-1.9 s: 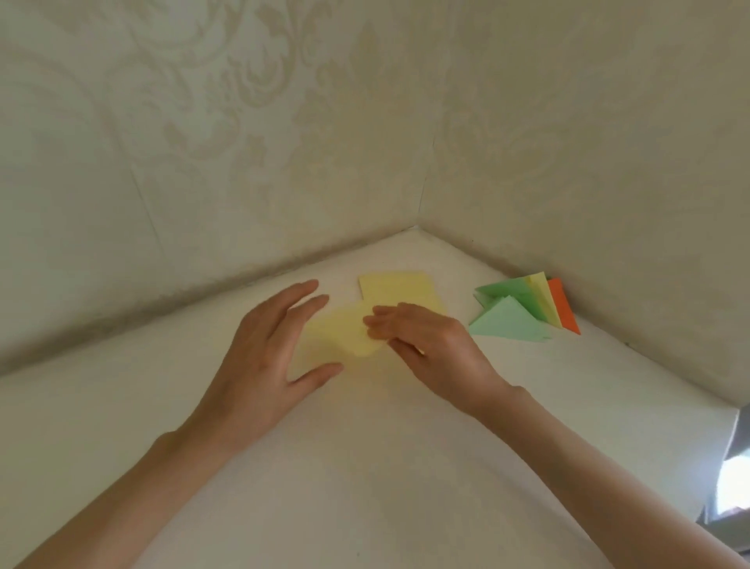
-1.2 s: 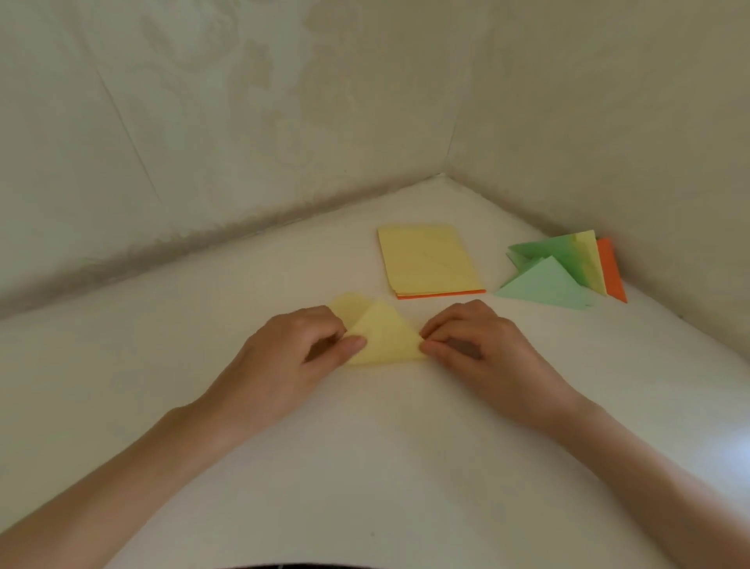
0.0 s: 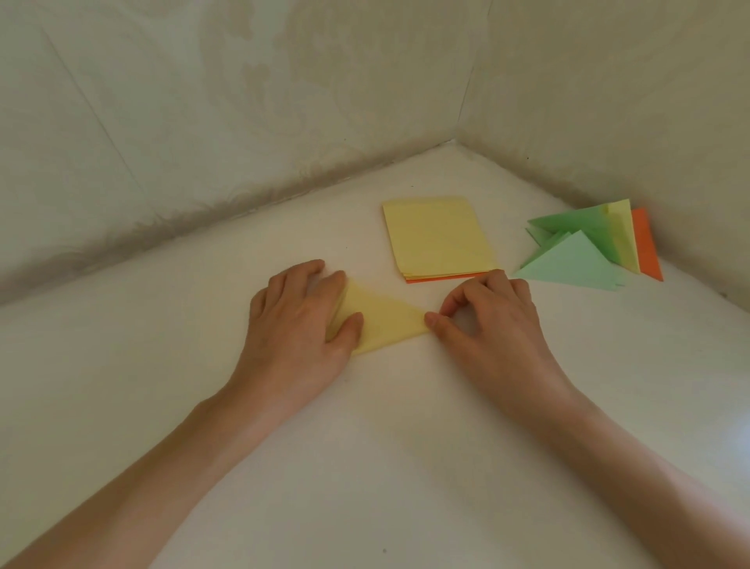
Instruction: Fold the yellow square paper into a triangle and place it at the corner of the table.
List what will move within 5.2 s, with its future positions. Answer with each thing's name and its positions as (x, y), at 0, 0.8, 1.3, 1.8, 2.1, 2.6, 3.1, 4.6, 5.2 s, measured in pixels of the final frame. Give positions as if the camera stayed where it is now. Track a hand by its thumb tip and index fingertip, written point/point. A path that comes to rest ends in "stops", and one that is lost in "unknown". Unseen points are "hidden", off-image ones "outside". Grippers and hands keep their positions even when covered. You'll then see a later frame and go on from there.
yellow paper sheet: (367, 319) (371, 321) (373, 336) (374, 339) (377, 344) (377, 339) (378, 336) (353, 349) (366, 349)
left hand: (358, 315)/(347, 265) (376, 297)/(373, 252) (376, 299)/(383, 281) (381, 296)/(384, 286) (382, 299)/(390, 282) (380, 308)/(384, 288) (379, 302)/(386, 291) (339, 320)/(364, 318) (351, 337)/(370, 331)
right hand: (427, 311)/(439, 314) (420, 305)/(421, 302) (431, 303)/(424, 305) (450, 277)/(430, 307) (452, 276)/(433, 313) (433, 294)/(429, 304) (460, 268)/(432, 303) (438, 343)/(383, 328) (454, 337)/(413, 306)

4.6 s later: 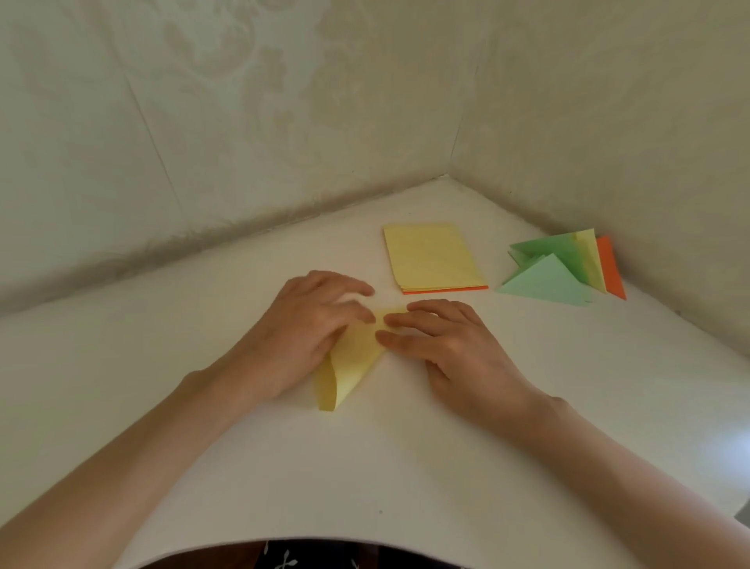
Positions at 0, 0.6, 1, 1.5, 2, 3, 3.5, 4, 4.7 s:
yellow paper sheet: (355, 348) (366, 350) (361, 360) (359, 356) (341, 340) (340, 340) (335, 348) (318, 355) (317, 363)
left hand: (344, 323)/(365, 323) (355, 336)/(370, 335) (365, 339)/(374, 334) (368, 368)/(372, 327) (361, 406)/(366, 400) (348, 415)/(377, 404) (324, 422)/(358, 407) (345, 401)/(350, 385) (349, 412)/(355, 378)
right hand: (429, 344)/(381, 332) (442, 340)/(408, 315) (444, 411)/(370, 391) (423, 428)/(364, 412) (387, 407)/(384, 408) (383, 397)/(379, 378) (381, 389)/(371, 375) (364, 416)/(369, 395) (361, 401)/(382, 394)

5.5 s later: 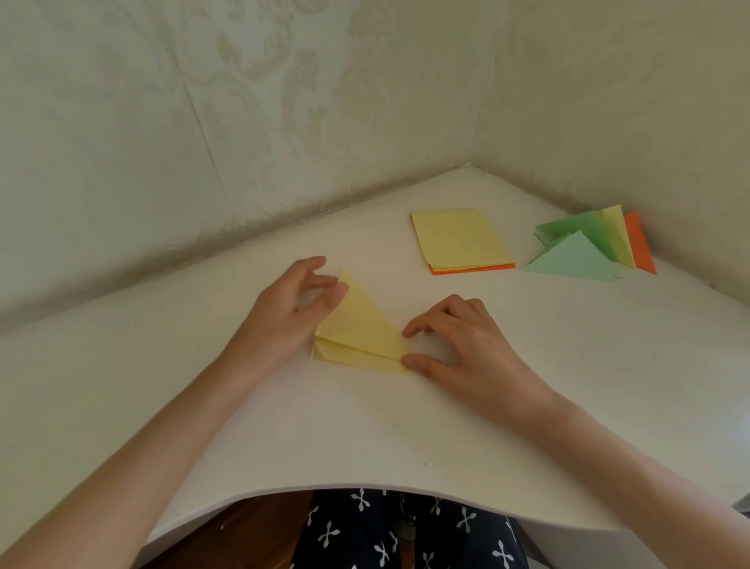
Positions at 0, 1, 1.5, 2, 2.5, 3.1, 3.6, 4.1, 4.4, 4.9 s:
yellow paper sheet: (356, 333) (359, 303) (371, 295) (379, 270) (383, 272) (383, 280) (388, 306) (391, 311) (393, 314) (392, 324)
left hand: (354, 285)/(334, 259) (341, 285)/(320, 259) (351, 274)/(353, 263) (382, 314)/(373, 307) (380, 309)/(372, 311) (377, 311)/(354, 296) (423, 362)/(424, 331) (419, 354)/(421, 339) (371, 350)/(365, 346) (382, 350)/(406, 321)
right hand: (400, 354)/(401, 327) (424, 332)/(424, 315) (437, 306)/(438, 308) (445, 304)/(447, 301) (444, 304)/(447, 303) (448, 301)/(462, 309) (450, 312)/(443, 308) (452, 317)/(441, 298) (451, 317)/(437, 301) (452, 325)/(434, 315)

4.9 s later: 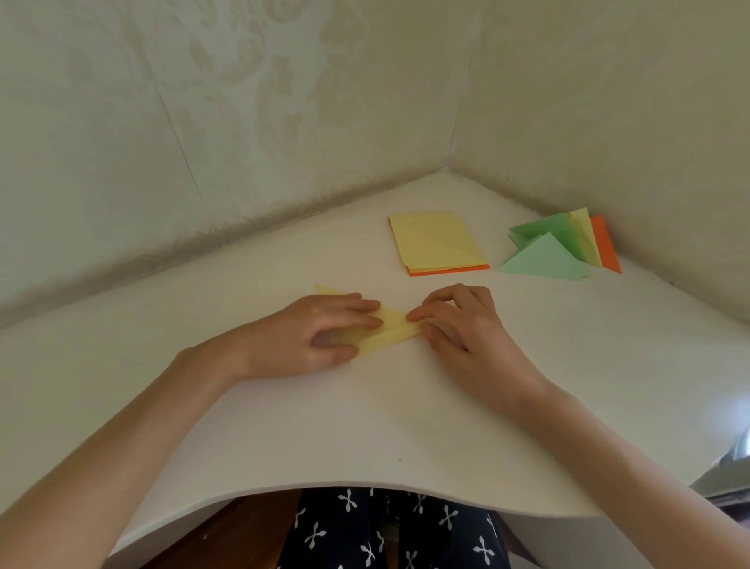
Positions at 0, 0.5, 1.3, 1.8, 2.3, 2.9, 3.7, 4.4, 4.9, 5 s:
yellow paper sheet: (369, 325) (374, 333) (377, 314) (380, 305) (365, 292) (368, 310) (364, 329) (363, 335) (380, 339) (381, 340)
left hand: (358, 350)/(383, 321) (363, 356)/(382, 305) (379, 276)/(362, 277) (381, 266)/(371, 255) (405, 323)/(412, 315) (367, 388)/(358, 360) (428, 366)/(407, 306) (410, 391)/(400, 318) (393, 334)/(366, 290) (394, 346)/(364, 302)
right hand: (427, 325)/(410, 315) (446, 333)/(432, 340) (434, 317)/(428, 314) (431, 307)/(424, 313) (423, 303)/(423, 301) (424, 310)/(414, 286) (462, 345)/(421, 322) (463, 342)/(419, 319) (424, 314)/(410, 297) (405, 329)/(403, 290)

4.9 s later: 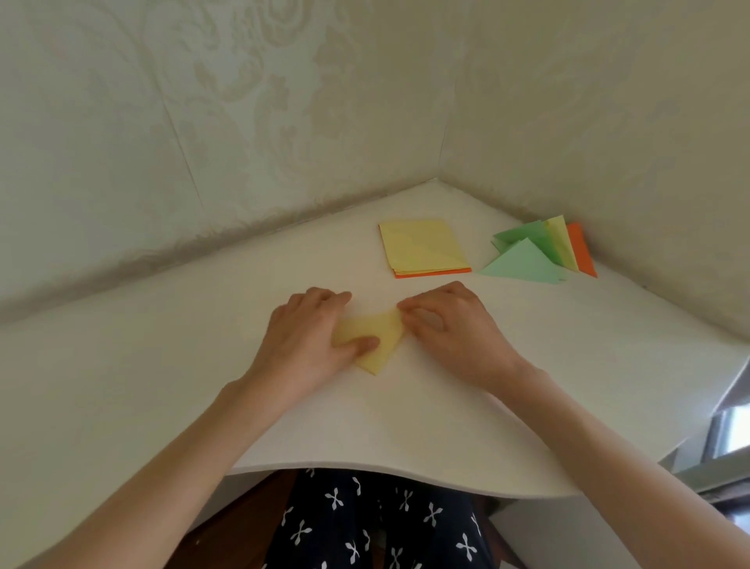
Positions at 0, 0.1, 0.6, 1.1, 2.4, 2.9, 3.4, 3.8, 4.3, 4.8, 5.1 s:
yellow paper sheet: (367, 337) (368, 337) (405, 275) (498, 244) (537, 260) stops
yellow paper sheet: (422, 245) (422, 245) (422, 245) (422, 245) (389, 259) (382, 274) (379, 277) (384, 281) (379, 288) stops
left hand: (376, 329)/(354, 289) (377, 341)/(351, 301) (393, 269)/(394, 302) (509, 267)/(516, 287) (366, 286)/(365, 293) (372, 301)/(367, 285) (374, 298)/(367, 272) (350, 303)/(350, 292) (341, 295)/(333, 294) (340, 270)/(319, 265) (342, 262)/(324, 242)
right hand: (406, 311)/(394, 296) (389, 325)/(388, 290) (473, 252)/(458, 266) (526, 276)/(533, 269) (447, 257)/(426, 247) (381, 298)/(382, 291) (381, 298)/(387, 294) (384, 297)/(382, 306) (379, 266)/(401, 278) (374, 263)/(390, 282) (363, 262)/(379, 224)

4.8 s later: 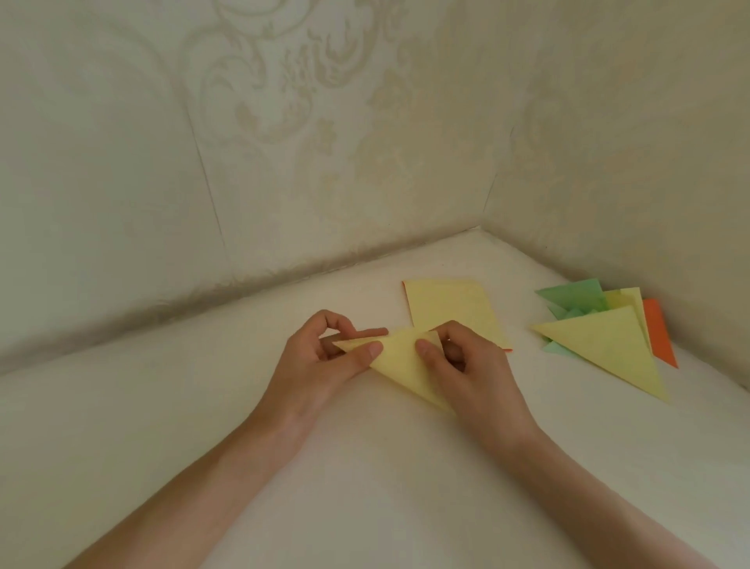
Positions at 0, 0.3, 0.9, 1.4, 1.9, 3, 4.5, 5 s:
yellow paper sheet: (409, 359) (416, 357) (420, 354) (422, 355) (434, 350) (436, 392) (444, 411) (430, 412)
left hand: (381, 348)/(356, 339) (387, 345)/(364, 312) (374, 337)/(369, 317) (370, 331)/(376, 319) (363, 326)/(365, 313) (359, 366)/(362, 369) (446, 515)/(492, 473) (417, 437)/(407, 412)
right hand: (419, 339)/(438, 364) (411, 344)/(430, 293) (429, 327)/(430, 342) (439, 321)/(434, 336) (449, 308)/(457, 344) (435, 349)/(433, 366) (453, 383)/(407, 378) (445, 410)/(427, 387)

